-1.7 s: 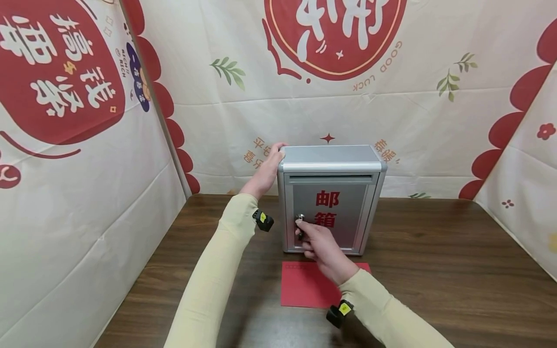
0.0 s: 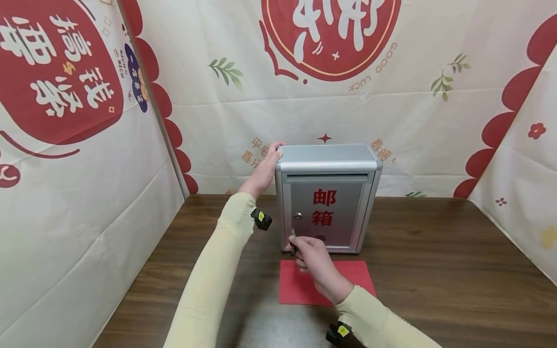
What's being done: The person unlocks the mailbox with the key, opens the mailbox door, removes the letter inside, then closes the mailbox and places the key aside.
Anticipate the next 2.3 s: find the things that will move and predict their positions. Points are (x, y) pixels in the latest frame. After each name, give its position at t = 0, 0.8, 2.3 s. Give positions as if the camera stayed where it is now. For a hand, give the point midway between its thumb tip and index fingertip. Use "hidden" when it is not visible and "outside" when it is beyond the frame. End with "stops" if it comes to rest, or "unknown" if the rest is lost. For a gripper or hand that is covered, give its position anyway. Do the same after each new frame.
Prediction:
bunch of keys with black heads: (293, 243) (347, 259) (382, 264)
right hand: (297, 244) (353, 258) (396, 255)

